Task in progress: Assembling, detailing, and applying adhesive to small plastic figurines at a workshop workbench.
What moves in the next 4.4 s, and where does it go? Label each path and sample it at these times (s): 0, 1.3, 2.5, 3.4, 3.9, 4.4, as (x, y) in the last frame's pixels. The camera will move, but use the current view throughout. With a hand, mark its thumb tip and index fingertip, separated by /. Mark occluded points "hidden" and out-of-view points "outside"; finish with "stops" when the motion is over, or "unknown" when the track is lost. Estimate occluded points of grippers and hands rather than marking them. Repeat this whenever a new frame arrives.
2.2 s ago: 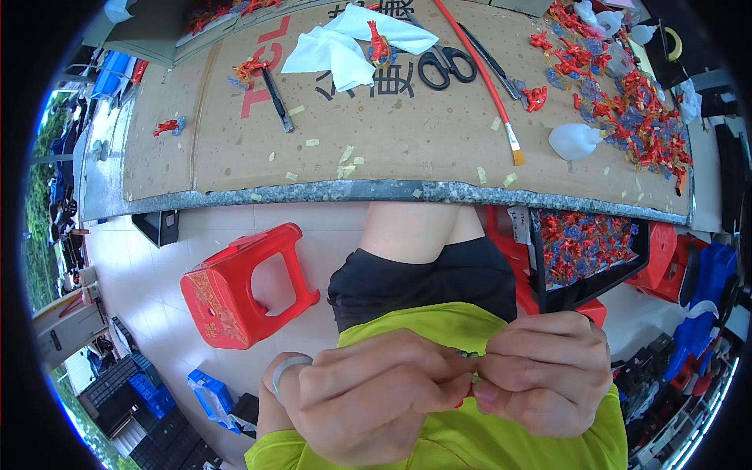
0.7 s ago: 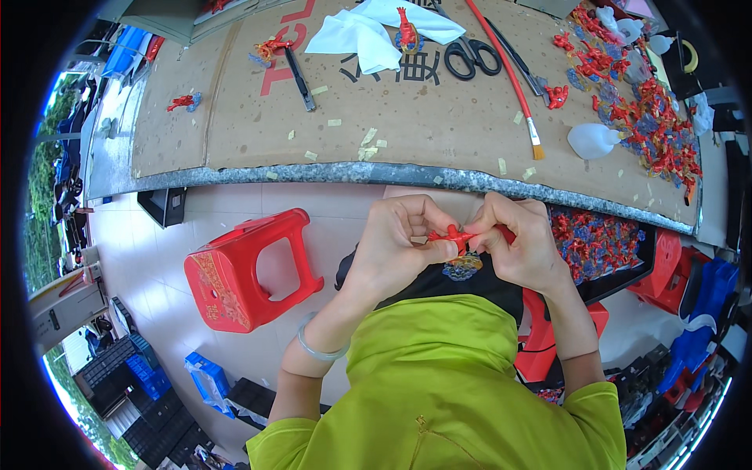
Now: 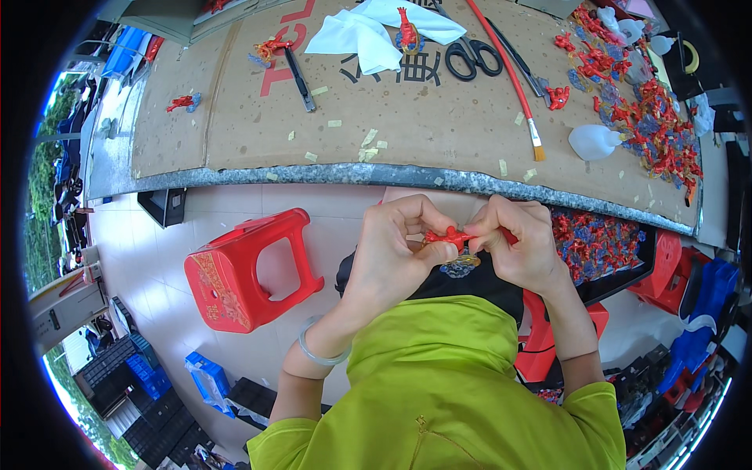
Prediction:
right hand: (480, 226)/(477, 232) (477, 217)/(471, 223) (474, 211)/(461, 213) (483, 219)/(459, 210) stops

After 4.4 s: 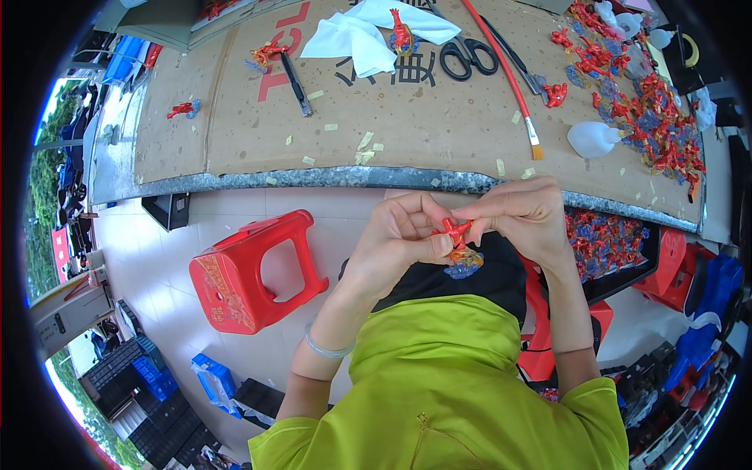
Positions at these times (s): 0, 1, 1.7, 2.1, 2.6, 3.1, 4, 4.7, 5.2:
red and gold figurine with blue base: (458, 246) (450, 218) (451, 206) (451, 204) (452, 207) (461, 214) (478, 216) (483, 224) (478, 235)
left hand: (451, 241)/(447, 226) (449, 223)/(449, 191) (448, 220)/(438, 171) (441, 210)/(443, 176) (428, 206)/(458, 185) (437, 199)/(465, 191) (459, 227)/(475, 209) (455, 239)/(479, 198) (464, 258)/(489, 201)
right hand: (481, 222)/(461, 211) (478, 208)/(465, 190) (478, 202)/(472, 182) (469, 210)/(463, 174) (471, 206)/(461, 172) (471, 214)/(469, 198) (485, 220)/(483, 202) (496, 215)/(487, 205) (488, 226)/(485, 214)

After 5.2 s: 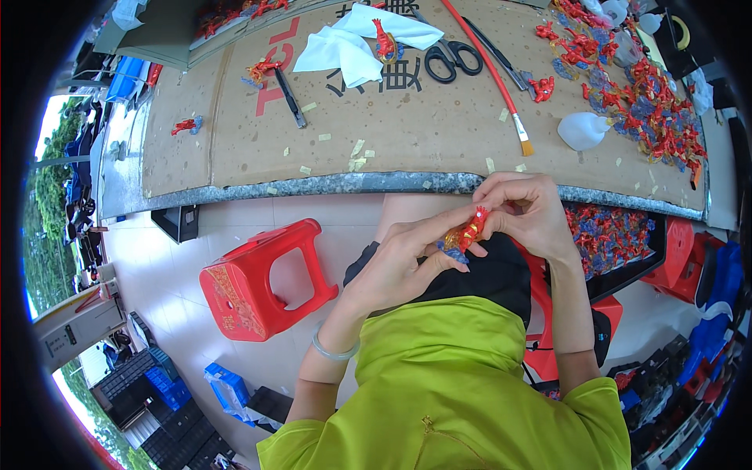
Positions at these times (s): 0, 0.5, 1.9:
red and gold figurine with blue base: (469, 234) (452, 249) (418, 217)
white plastic glue bottle: (582, 130) (582, 130) (522, 206)
left hand: (456, 257)/(477, 200) (448, 274)/(470, 217) (432, 252)/(416, 175)
right hand: (479, 224)/(474, 213) (467, 232)/(467, 227) (522, 224)/(517, 189)

